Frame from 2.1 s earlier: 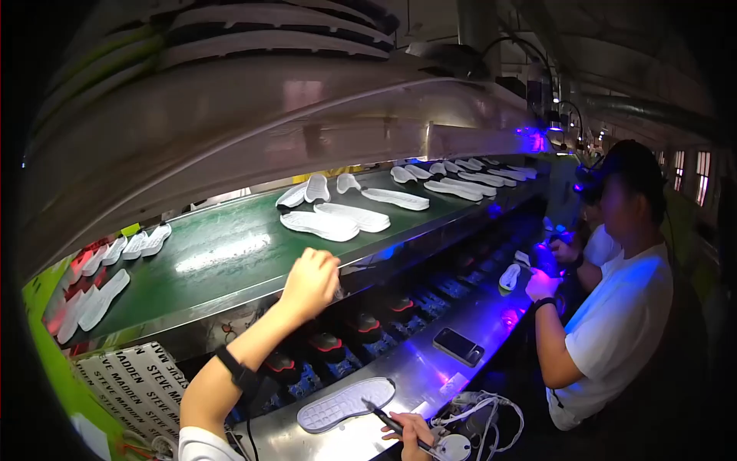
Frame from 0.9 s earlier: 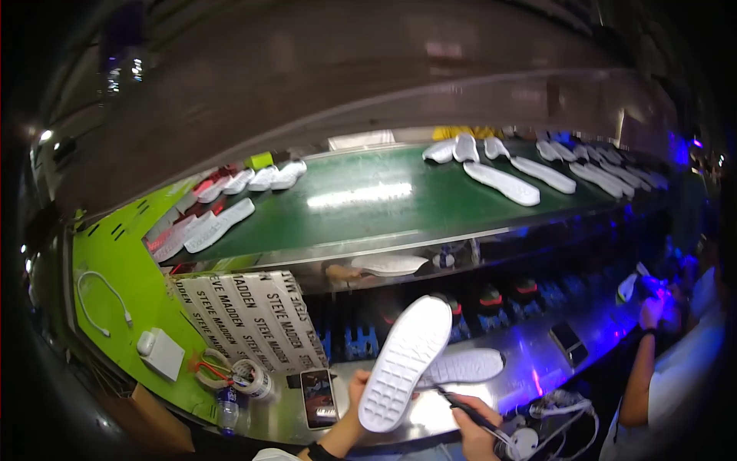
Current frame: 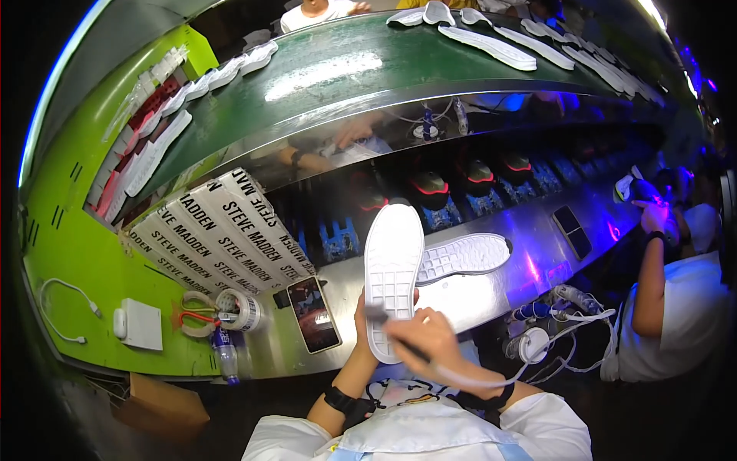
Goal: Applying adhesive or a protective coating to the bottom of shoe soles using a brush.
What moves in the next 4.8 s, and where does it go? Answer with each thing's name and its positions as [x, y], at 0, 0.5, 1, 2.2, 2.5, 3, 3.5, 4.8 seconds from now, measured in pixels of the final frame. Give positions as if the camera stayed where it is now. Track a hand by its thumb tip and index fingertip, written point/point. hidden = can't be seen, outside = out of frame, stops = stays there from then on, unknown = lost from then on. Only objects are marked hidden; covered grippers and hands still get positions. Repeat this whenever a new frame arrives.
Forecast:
black brush with feed tube: [403, 340] [414, 353] [451, 361] [440, 344] [458, 342] [482, 337] [502, 320] [521, 282]
white shoe sole: [393, 280] [434, 297] [411, 324] [419, 260] [448, 281] [442, 308] [423, 309] [291, 67]
white shoe sole: [488, 47] [488, 47] [488, 47] [488, 47] [488, 47] [488, 47] [488, 47] [409, 78]
left hand: [362, 291]/[394, 278] [412, 279]/[436, 284] [425, 298]/[435, 313] [385, 257]/[433, 257] [427, 265]/[457, 279] [447, 294]/[458, 295] [426, 295]/[437, 297] [386, 73]/[384, 55]
right hand: [402, 340]/[397, 325] [414, 359]/[402, 347] [455, 371]/[439, 363] [421, 342]/[414, 350] [433, 349]/[427, 346] [457, 341]/[451, 343] [494, 316]/[488, 323] [514, 288]/[514, 275]

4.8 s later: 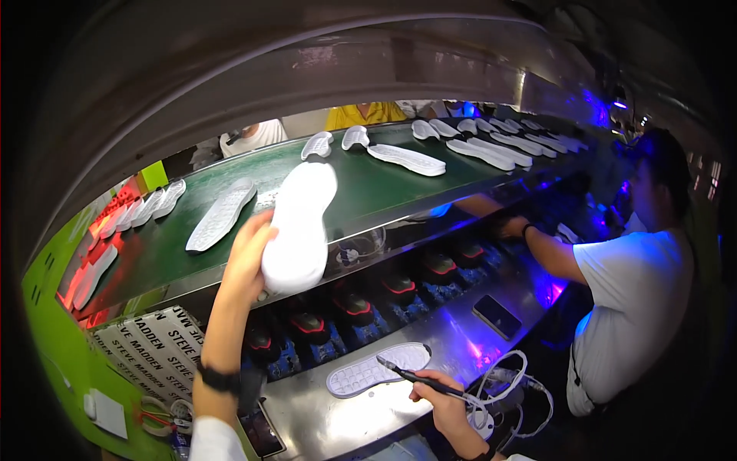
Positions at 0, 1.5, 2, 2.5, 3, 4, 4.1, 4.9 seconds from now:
black brush with feed tube: [421, 380] [351, 452] [375, 420] [341, 444] [361, 443] [405, 420] [414, 417] [394, 375]
white shoe sole: [298, 227] [372, 421] [349, 396] [330, 389] [337, 379] [347, 415] [345, 417] [318, 417]
left hand: [272, 233]/[274, 213] [364, 408]/[378, 413] [317, 390]/[358, 385] [309, 389]/[343, 375] [308, 377]/[350, 370] [357, 394]/[371, 400] [356, 397]/[370, 399] [309, 406]/[332, 411]
right hand: [415, 387]/[414, 376] outside/[345, 457] [376, 430]/[367, 420] [340, 450]/[332, 441] [345, 445]/[340, 448] [391, 422]/[387, 430] [395, 420]/[392, 428] [404, 371]/[392, 375]

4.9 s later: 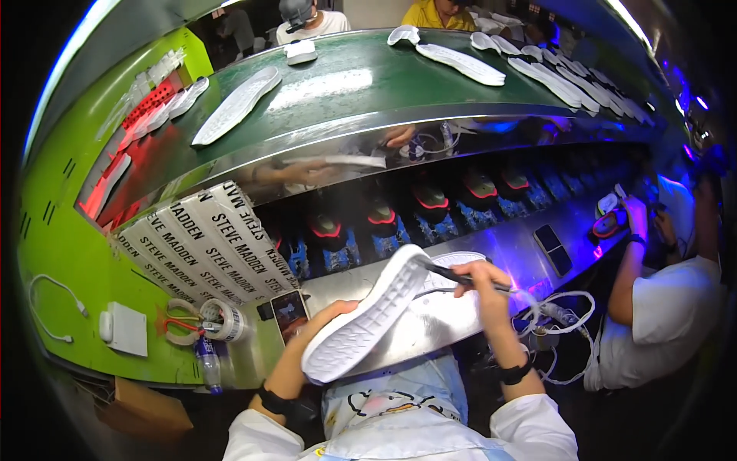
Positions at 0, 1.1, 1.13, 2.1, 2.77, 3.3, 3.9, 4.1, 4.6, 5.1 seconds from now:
black brush with feed tube: [455, 275] [494, 308] [498, 306] [495, 297] [436, 336] [410, 354] [437, 356] [457, 360] [448, 284] [425, 352]
white shoe sole: [368, 316] [276, 72] [281, 84] stops
white shoe sole: [462, 63] [462, 63] [462, 63] [409, 88] [405, 305] [396, 271] [422, 327] [409, 328] [403, 297] [392, 276]
left hand: [359, 303]/[380, 311] [273, 122]/[221, 95] [283, 110]/[233, 82] [377, 106]/[382, 82] [371, 311]/[402, 300] [361, 274]/[402, 278] [440, 310]/[445, 318] [429, 308]/[438, 318] [376, 298]/[424, 289] [369, 276]/[422, 271]
right hand: [466, 273]/[452, 275] [509, 303]/[507, 286] [511, 301]/[508, 285] [492, 303]/[489, 285] [426, 337]/[426, 319] [403, 362]/[392, 347] [433, 364]/[423, 355] [454, 368]/[444, 360] [441, 299]/[441, 281] [406, 364]/[400, 353]

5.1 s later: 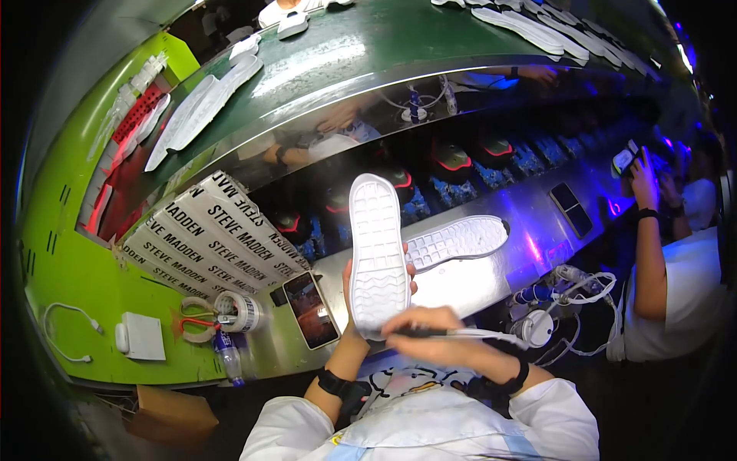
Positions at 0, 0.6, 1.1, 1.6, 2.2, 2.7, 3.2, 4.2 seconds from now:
black brush with feed tube: [412, 333] [430, 331] [441, 326] [476, 295] [490, 305] [516, 271] [518, 268] [435, 311]
white shoe sole: [378, 256] [416, 243] [443, 283] [421, 287] [335, 177] [223, 77] stops
white shoe sole: [518, 30] [518, 30] [518, 30] [518, 30] [518, 30] [518, 30] [495, 35] [408, 281]
left hand: [350, 260]/[406, 248] [381, 246]/[427, 250] [439, 271]/[444, 260] [417, 274]/[421, 287] [321, 174]/[380, 160] [488, 32]/[479, 26] [487, 32]/[469, 25] [374, 294]/[402, 283]
right hand: [393, 346]/[387, 336] [412, 333]/[408, 337] [429, 333]/[426, 331] [464, 301]/[458, 306] [495, 340]/[480, 327] [509, 274]/[506, 263] [519, 271]/[516, 266] [424, 322]/[422, 307]

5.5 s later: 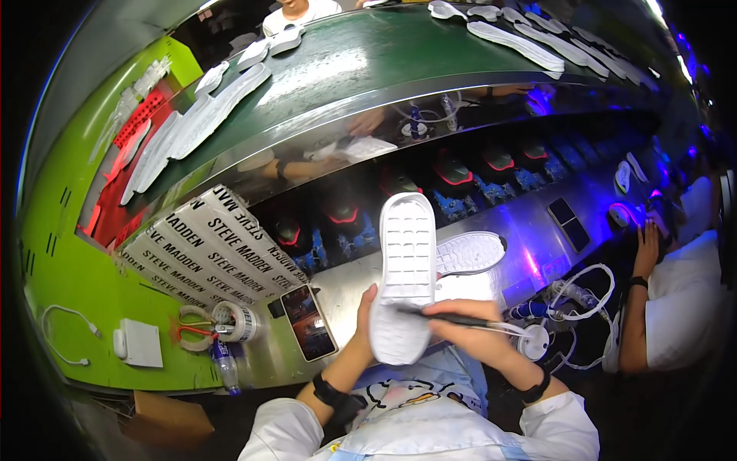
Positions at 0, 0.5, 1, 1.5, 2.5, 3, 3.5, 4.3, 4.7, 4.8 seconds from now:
black brush with feed tube: [443, 317] [400, 351] [435, 342] [449, 349] [456, 269] [467, 315] [520, 287] [511, 301] [442, 315] [445, 295]
white shoe sole: [405, 278] [393, 270] [410, 257] [448, 298] [396, 291] [212, 101] stops
white shoe sole: [516, 46] [516, 46] [516, 46] [516, 46] [516, 46] [516, 46] [505, 37] [378, 27] [400, 307] [407, 313]
left hand: [369, 275]/[415, 268] [362, 272]/[409, 261] [372, 255]/[422, 254] [428, 290]/[444, 279] [368, 277]/[407, 283] [305, 128]/[344, 114] [521, 67]/[511, 42] [355, 19]/[352, 22] [360, 303]/[407, 299] [366, 308]/[410, 306]
right hand: [438, 322]/[433, 308] [398, 352]/[391, 341] [416, 344]/[408, 345] [430, 351]/[426, 351] [456, 287]/[452, 273] [496, 306]/[476, 309] [526, 288]/[512, 289] [508, 302]/[504, 292] [429, 330]/[425, 311] [428, 322]/[425, 303]

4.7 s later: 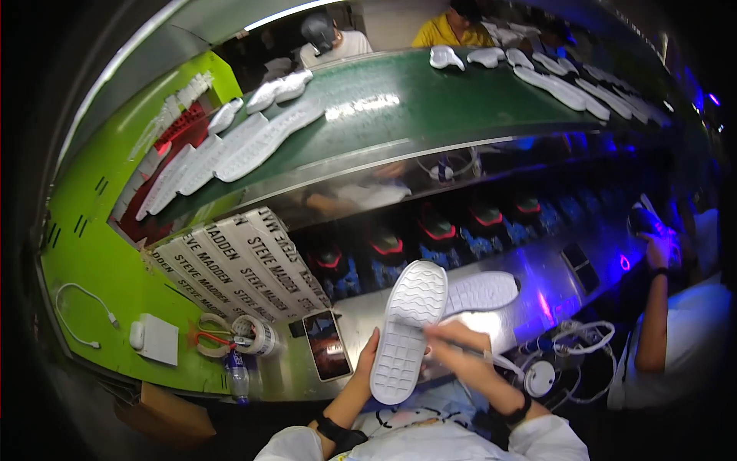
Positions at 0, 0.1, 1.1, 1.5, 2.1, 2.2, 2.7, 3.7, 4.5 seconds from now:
black brush with feed tube: [443, 338] [447, 320] [425, 387] [484, 357] [423, 372] [425, 374] [460, 363] [533, 335] [524, 319]
white shoe sole: [407, 332] [412, 338] [446, 352] [437, 333] [426, 305] [423, 302] [449, 292] [454, 332] [286, 115]
left hand: [371, 327]/[414, 326] [376, 333]/[416, 333] [446, 332]/[451, 345] [414, 314]/[448, 321] [392, 307]/[434, 293] [391, 304]/[435, 292] [404, 289]/[452, 288] [444, 316]/[458, 324] [566, 157]/[577, 173]
right hand: [431, 351]/[429, 334] [430, 343]/[429, 327] [428, 392]/[416, 383] [477, 370]/[472, 355] [423, 370]/[419, 356] [420, 376]/[416, 365] [437, 368]/[431, 369] [523, 327]/[516, 332] [520, 324]/[520, 311]

